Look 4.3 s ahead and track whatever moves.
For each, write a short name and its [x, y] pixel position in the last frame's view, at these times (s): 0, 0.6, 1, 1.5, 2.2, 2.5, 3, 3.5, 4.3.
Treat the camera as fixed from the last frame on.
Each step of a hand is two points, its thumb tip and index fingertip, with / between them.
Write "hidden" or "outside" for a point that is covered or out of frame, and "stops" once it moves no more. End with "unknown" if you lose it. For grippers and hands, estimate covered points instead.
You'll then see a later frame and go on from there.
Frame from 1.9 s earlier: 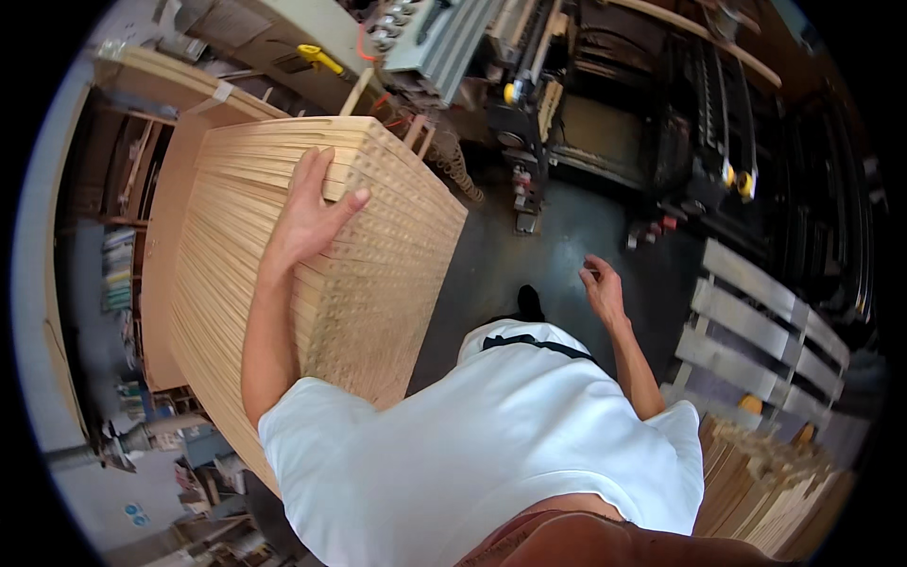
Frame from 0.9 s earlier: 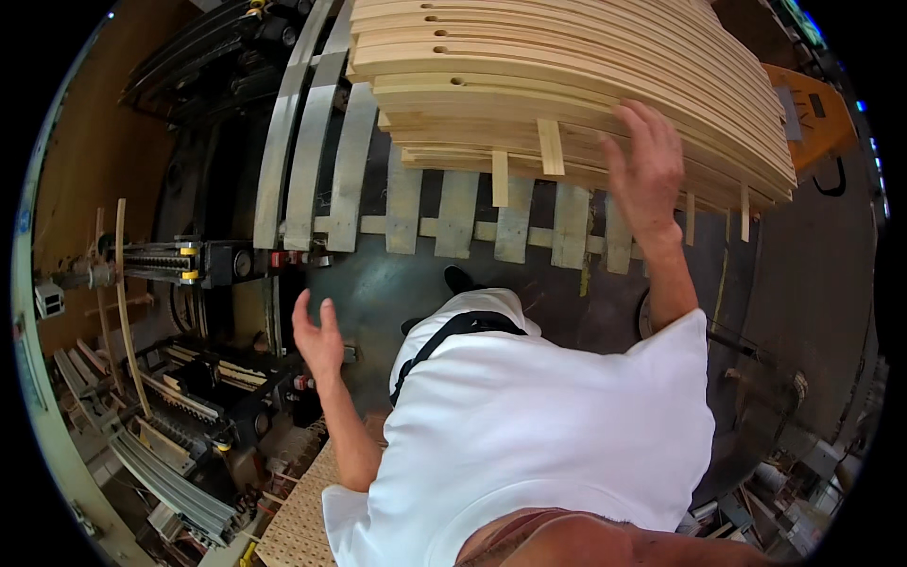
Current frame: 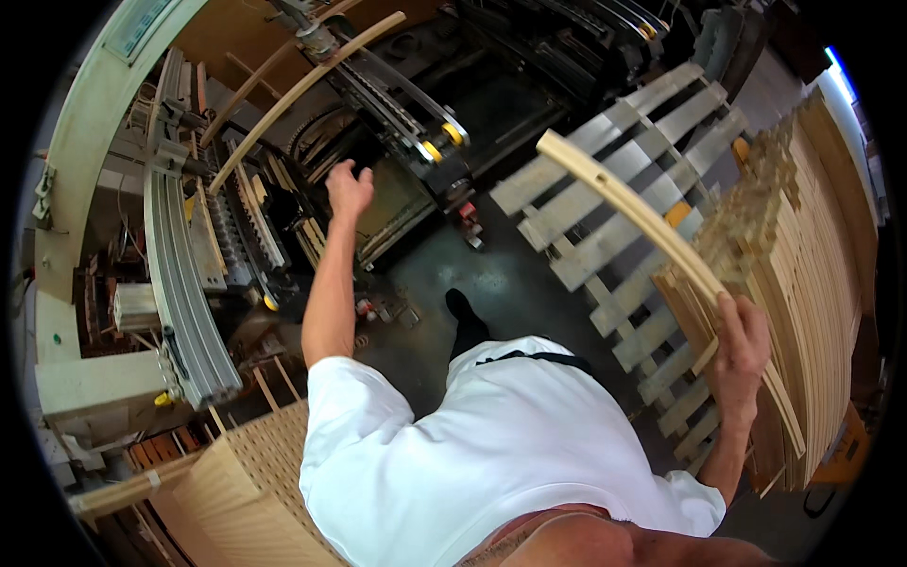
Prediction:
long grooved wooden slat: [293, 95] [304, 110] [347, 209] [319, 247] [308, 337] [247, 496] [272, 558] [243, 507] hidden
long grooved wooden slat: [694, 266] [442, 110] [337, 98] [301, 94] stops
left hand: [365, 170]/[349, 162] [329, 118]/[316, 115] [405, 216]/[394, 209] [382, 259]/[364, 258] [353, 401]/[335, 404] [342, 543]/[340, 546] [246, 555]/[261, 555] [214, 505]/[229, 512] [517, 317]/[519, 293]
right hand: [726, 323]/[727, 295] [467, 129]/[445, 110] [323, 117]/[305, 118] [294, 107]/[285, 105] [287, 109]/[281, 110] [284, 104]/[280, 103] [300, 245]/[288, 239] [415, 306]/[408, 293] [716, 385]/[734, 377]

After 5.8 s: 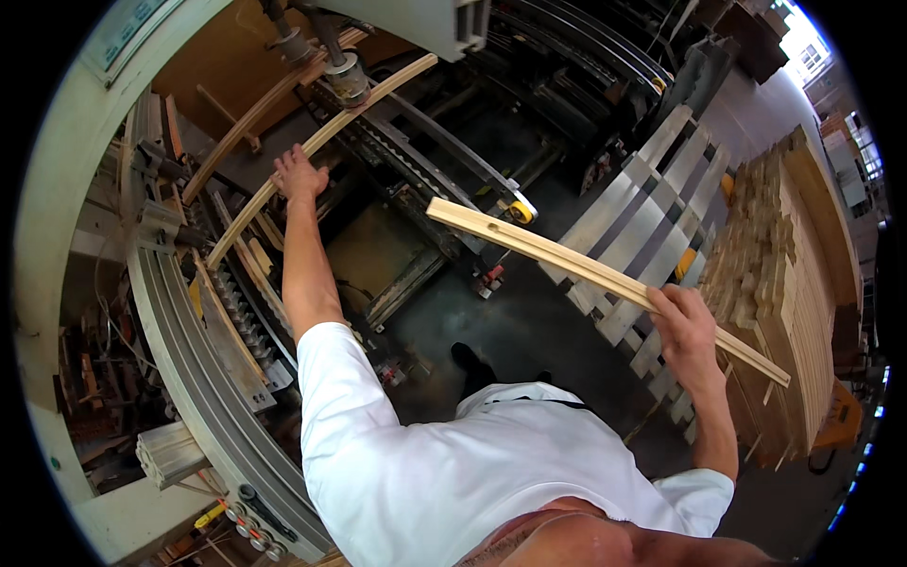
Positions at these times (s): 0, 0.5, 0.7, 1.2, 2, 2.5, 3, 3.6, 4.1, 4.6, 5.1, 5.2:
long grooved wooden slat: [309, 149] [437, 290] [448, 332] [455, 374] [454, 462] outside outside hidden hidden hidden hidden hidden
long grooved wooden slat: [624, 286] [438, 158] [368, 159] [325, 138] [317, 141] [299, 157] [312, 139] stops
long grooved wooden slat: hidden hidden hidden hidden hidden hidden hidden hidden [798, 378] [794, 373] [718, 309] [689, 304]
left hand: [323, 168]/[299, 146] [458, 289]/[443, 276] [469, 328]/[457, 316] [472, 380]/[449, 377] [503, 516]/[476, 518] outside outside outside [627, 380]/[627, 364] [591, 349]/[582, 335] [376, 235]/[358, 225] [339, 209]/[316, 196]
right hand: [662, 320]/[655, 290] [424, 171]/[405, 167] [345, 177]/[328, 176] [312, 151]/[306, 147] [300, 156]/[297, 156] [270, 210]/[259, 197] [415, 371]/[400, 361] [554, 425]/[548, 411] [786, 384]/[798, 380] [794, 397]/[803, 392] [738, 348]/[745, 327] [711, 336]/[715, 313]

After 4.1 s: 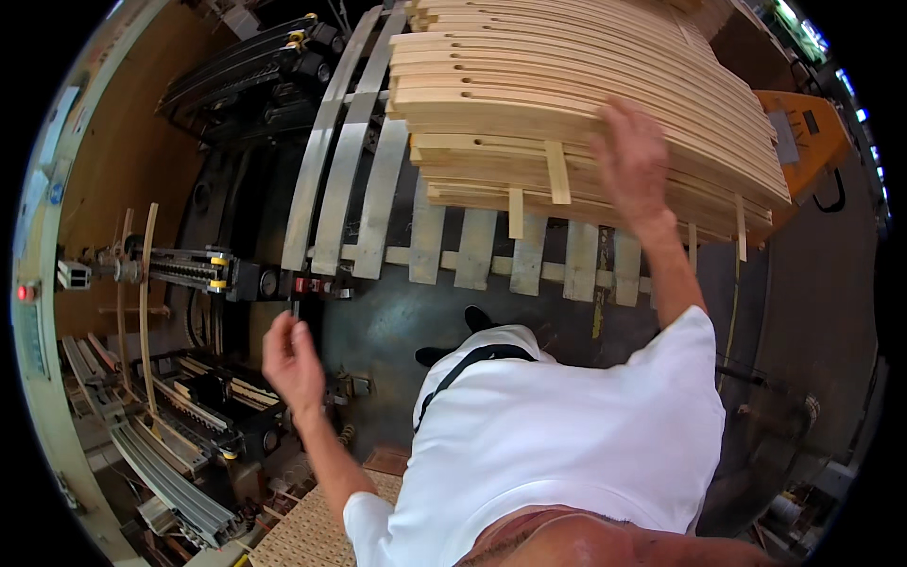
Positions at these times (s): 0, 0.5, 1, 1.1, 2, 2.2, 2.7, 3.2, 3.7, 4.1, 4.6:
long grooved wooden slat: [145, 305] [145, 305] [145, 305] [145, 305] [211, 354] [212, 368] [213, 393] [220, 441] outside outside outside
long grooved wooden slat: [602, 113] [591, 115] [298, 200] [270, 229] [155, 300] [155, 310] [147, 312] [148, 313] [146, 323] [135, 344] [135, 344]
left hand: [297, 328]/[288, 315] [330, 304]/[323, 297] [195, 335]/[187, 336] [177, 335]/[166, 337] [224, 343]/[218, 341] [227, 357]/[222, 357] [231, 382]/[227, 388] [243, 435]/[239, 444] outside outside outside
right hand: [591, 140]/[599, 117] [635, 144]/[634, 124] [343, 207]/[307, 190] [301, 233]/[269, 220] [161, 315]/[155, 319] [161, 326]/[155, 331] [153, 324]/[149, 328] [153, 324]/[151, 325] [147, 332]/[140, 330] [201, 399]/[192, 403] [289, 370]/[277, 365]

